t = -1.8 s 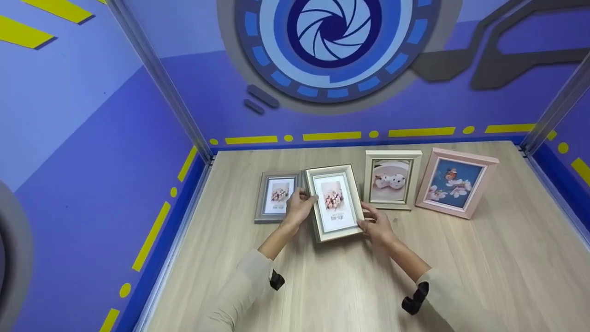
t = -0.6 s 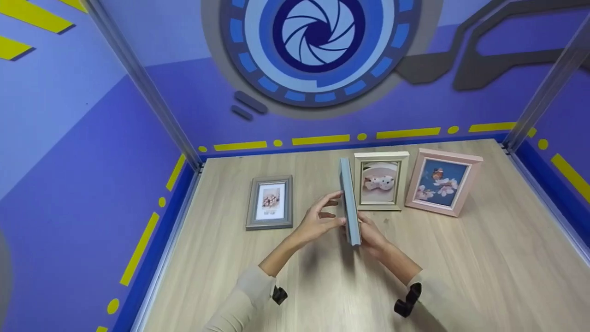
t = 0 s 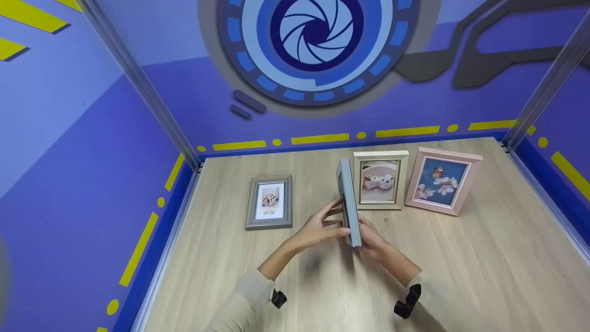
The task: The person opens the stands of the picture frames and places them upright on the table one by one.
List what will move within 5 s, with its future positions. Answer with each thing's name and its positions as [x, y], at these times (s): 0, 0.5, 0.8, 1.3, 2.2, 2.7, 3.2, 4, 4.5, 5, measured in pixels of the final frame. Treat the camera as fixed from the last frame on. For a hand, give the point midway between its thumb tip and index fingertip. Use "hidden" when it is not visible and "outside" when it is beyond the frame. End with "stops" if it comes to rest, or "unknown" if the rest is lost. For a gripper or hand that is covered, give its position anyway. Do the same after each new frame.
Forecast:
champagne gold picture frame: [349, 202] [349, 202] [348, 204] [344, 207] [329, 211] [320, 202] [322, 191] stops
left hand: [348, 215] [338, 217] [336, 219] [335, 202] [313, 199] [299, 194] [302, 183] [302, 180] [302, 183] [293, 187]
right hand: [349, 219] [349, 223] [349, 226] [351, 227] [353, 222] [350, 211] [351, 203] [349, 206] [349, 209] [351, 216]

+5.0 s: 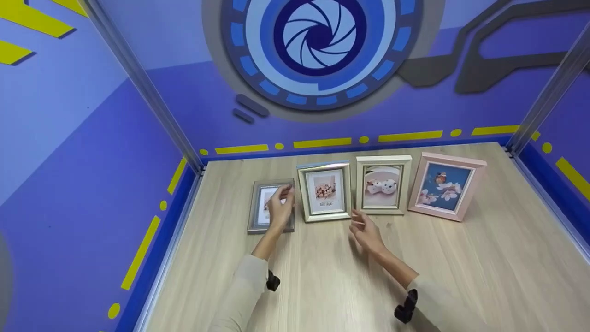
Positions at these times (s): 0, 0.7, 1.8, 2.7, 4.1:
silver-gray picture frame: [269, 206] [269, 206] [272, 208] [275, 217] [270, 220]
left hand: [295, 191] [252, 212] [254, 225] [258, 222] [251, 226]
right hand: [353, 221] [313, 235] [304, 237] [303, 237] [301, 234]

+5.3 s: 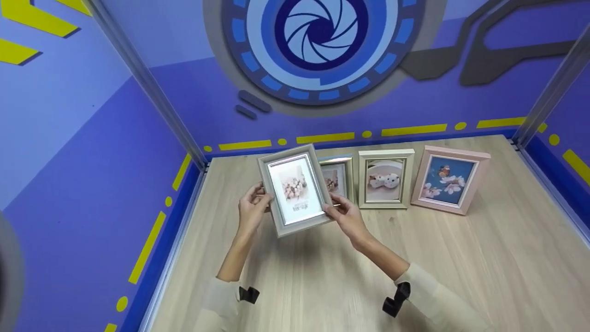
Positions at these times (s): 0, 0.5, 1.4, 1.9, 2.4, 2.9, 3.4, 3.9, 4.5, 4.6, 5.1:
silver-gray picture frame: [296, 190] [321, 190] [351, 188] [360, 185] [360, 186] [366, 186] [364, 190] [345, 201] [321, 206] [315, 208] [289, 217]
left hand: [273, 192] [302, 187] [347, 190] [356, 205] [350, 208] [335, 199] [339, 199] [330, 190] [298, 201] [292, 203] [267, 209]
right hand: [329, 204] [350, 206] [354, 210] [358, 209] [359, 210] [361, 208] [361, 210] [362, 212] [352, 217] [348, 219] [322, 225]

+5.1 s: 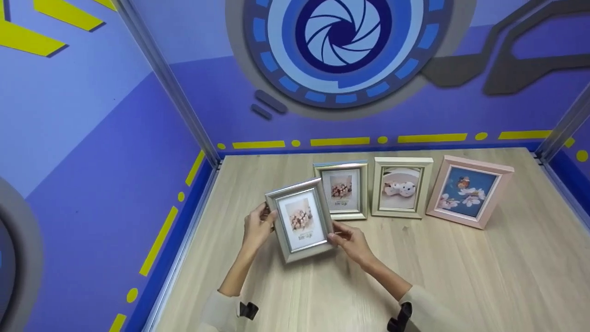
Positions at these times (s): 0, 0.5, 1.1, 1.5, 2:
silver-gray picture frame: [301, 220] [286, 207] [283, 198] [283, 198] hidden
left hand: [279, 211] [265, 202] [264, 194] [263, 194] unknown
right hand: [333, 230] [318, 218] [310, 216] [310, 217] unknown

